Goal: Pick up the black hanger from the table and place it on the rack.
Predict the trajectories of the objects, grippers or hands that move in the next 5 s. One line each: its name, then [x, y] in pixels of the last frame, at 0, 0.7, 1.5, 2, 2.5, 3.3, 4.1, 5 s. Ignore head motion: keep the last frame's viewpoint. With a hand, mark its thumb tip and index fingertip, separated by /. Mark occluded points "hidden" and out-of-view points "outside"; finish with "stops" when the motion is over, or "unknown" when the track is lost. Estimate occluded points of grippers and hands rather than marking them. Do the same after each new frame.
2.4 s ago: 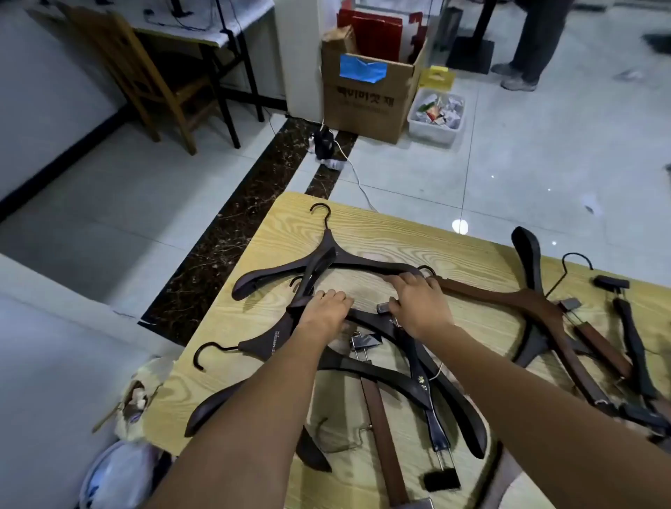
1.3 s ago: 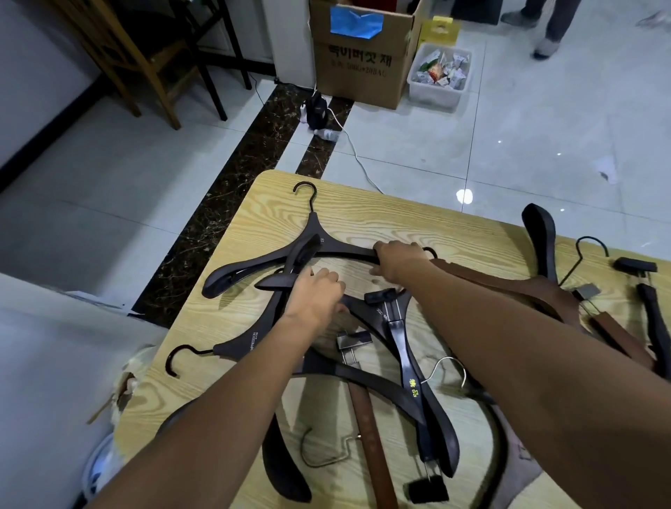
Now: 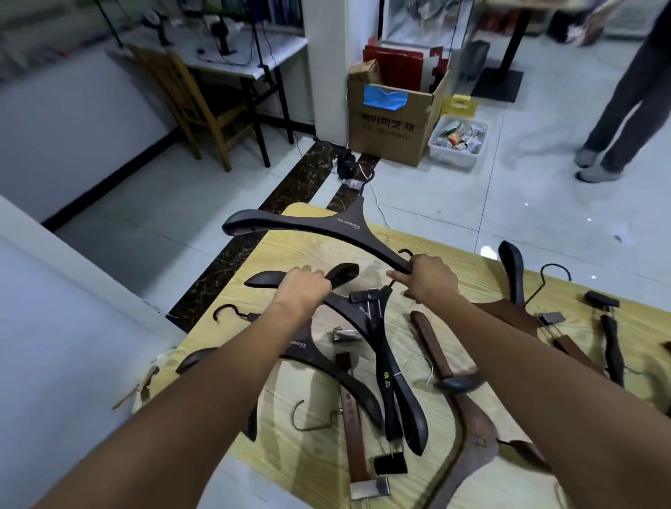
black suit hanger: [349, 225] [361, 169] [366, 134] [299, 120] [29, 159] hidden hidden hidden
black suit hanger: [356, 307] [359, 284] [321, 226] [306, 265] [143, 377] hidden hidden hidden
black trouser hanger with clips: [385, 373] [385, 354] [393, 405] [393, 405] [393, 405] hidden hidden hidden
left hand: [310, 287]/[318, 281] [285, 258]/[298, 252] [237, 229]/[233, 220] [239, 288]/[210, 276] [47, 440]/[11, 425] unknown
right hand: [387, 270]/[408, 276] [419, 222]/[448, 227] [440, 206]/[467, 214] [412, 161]/[444, 185] [223, 232]/[288, 223] unknown

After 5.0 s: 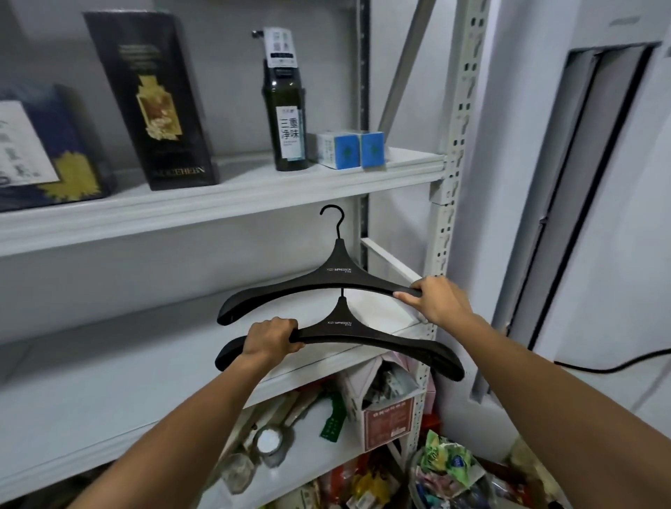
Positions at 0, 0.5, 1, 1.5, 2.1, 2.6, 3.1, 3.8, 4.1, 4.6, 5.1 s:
black suit hanger: [339, 272] [318, 257] [321, 249] [319, 248] [315, 262] [312, 288] [319, 303] stops
black suit hanger: [341, 325] [310, 310] [310, 303] [314, 293] stops
left hand: [305, 337]/[292, 331] [279, 322]/[268, 320] [284, 315]/[275, 317] [293, 302]/[284, 305] [308, 308]/[306, 304] [305, 287]/[297, 280] [303, 306]/[291, 294] [302, 309]/[293, 297] [307, 294]/[301, 281] [313, 276]/[313, 258] [419, 270]/[422, 251]
right hand: [394, 290]/[413, 304] [363, 269]/[376, 278] [357, 264]/[372, 274] [356, 253]/[369, 261] [352, 265]/[366, 273] [355, 286]/[365, 291] [359, 299]/[373, 304] [362, 305]/[365, 284] [358, 278]/[366, 271] [361, 265]/[370, 247] [482, 287]/[498, 264]

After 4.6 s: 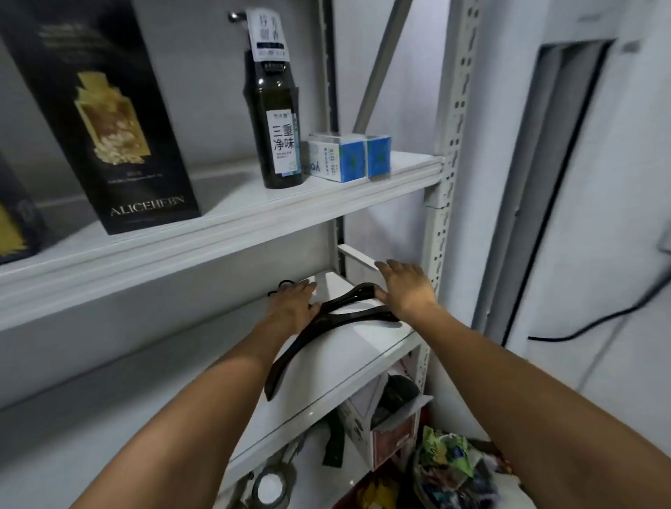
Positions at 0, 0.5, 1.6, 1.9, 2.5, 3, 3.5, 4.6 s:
left hand: [318, 300]/[313, 279] [448, 286]/[444, 262] unknown
right hand: [375, 283]/[378, 260] [529, 301]/[536, 271] unknown

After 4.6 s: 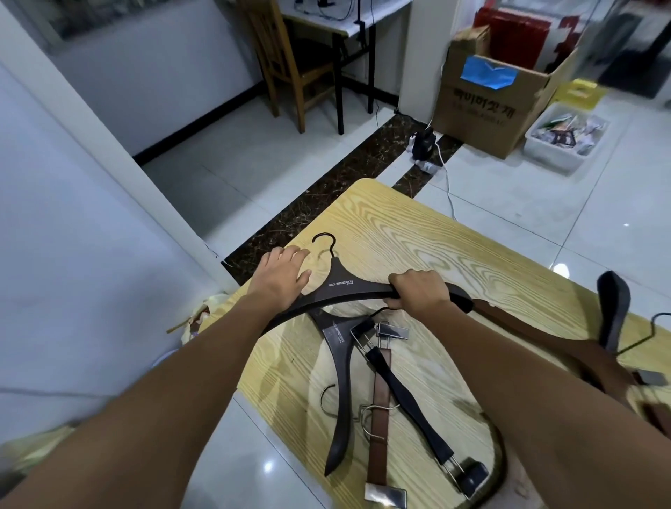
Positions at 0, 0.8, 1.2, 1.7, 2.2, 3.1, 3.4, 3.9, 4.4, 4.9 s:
black suit hanger: [341, 284] [372, 287] [363, 301] [371, 296] [343, 269] [257, 287] [133, 361] outside outside hidden
black suit hanger: [337, 332] [337, 332] [338, 336] [336, 329] [305, 276] [187, 297] [40, 402] outside outside hidden
left hand: [309, 266]/[307, 246] [323, 287]/[328, 270] [315, 313]/[322, 301] [311, 308]/[312, 298] [277, 278]/[264, 264] [146, 324]/[124, 312] outside outside unknown
right hand: [384, 294]/[399, 283] [415, 304]/[447, 303] [402, 318]/[430, 313] [409, 314]/[439, 313] [387, 288]/[418, 283] [329, 293]/[366, 269] [226, 352]/[273, 318] outside outside unknown

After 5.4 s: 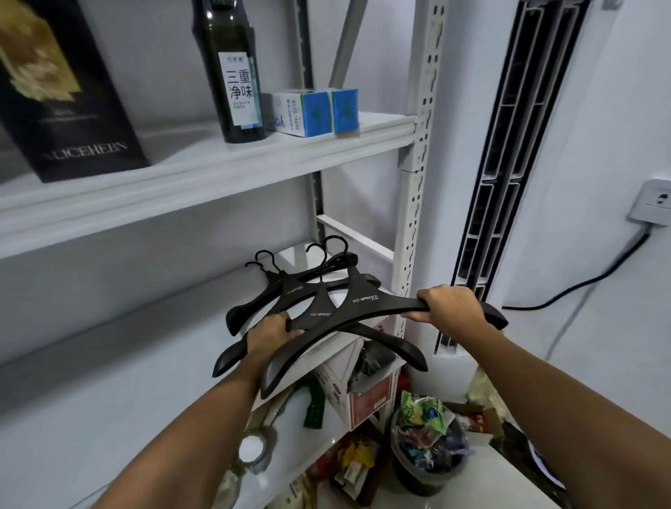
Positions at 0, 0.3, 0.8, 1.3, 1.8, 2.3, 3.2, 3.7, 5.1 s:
black suit hanger: [364, 299] [354, 284] [376, 270] [391, 272] [351, 283] [230, 333] [53, 369] [73, 355] [63, 379]
black suit hanger: [321, 313] [305, 310] [300, 310] [301, 313] [309, 310] [317, 307] stops
left hand: [300, 326]/[288, 321] [292, 324]/[281, 328] [304, 317]/[289, 326] [307, 311]/[291, 311] [258, 310]/[246, 308] [153, 354]/[138, 340] [22, 389]/[6, 360] [23, 376]/[5, 353] [64, 348]/[50, 320]
right hand: [400, 311]/[428, 305] [387, 295]/[408, 289] [391, 286]/[409, 277] [395, 289]/[411, 280] [356, 296]/[366, 282] [266, 328]/[287, 317] [142, 358]/[169, 342] [141, 355]/[163, 340] [142, 325]/[129, 302]

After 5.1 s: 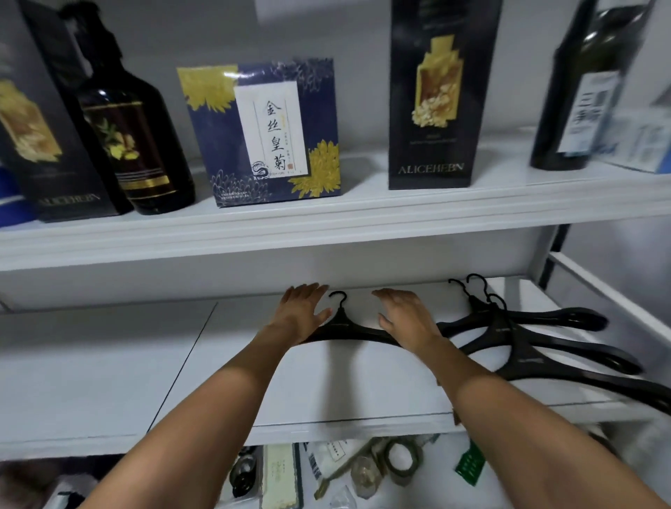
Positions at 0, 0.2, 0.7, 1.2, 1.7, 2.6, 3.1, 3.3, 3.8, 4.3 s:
left hand: [330, 306]/[325, 281] [362, 308]/[360, 279] [513, 353]/[514, 314] outside unknown
right hand: [379, 311]/[374, 286] [401, 318]/[398, 286] [595, 387]/[601, 334] outside unknown

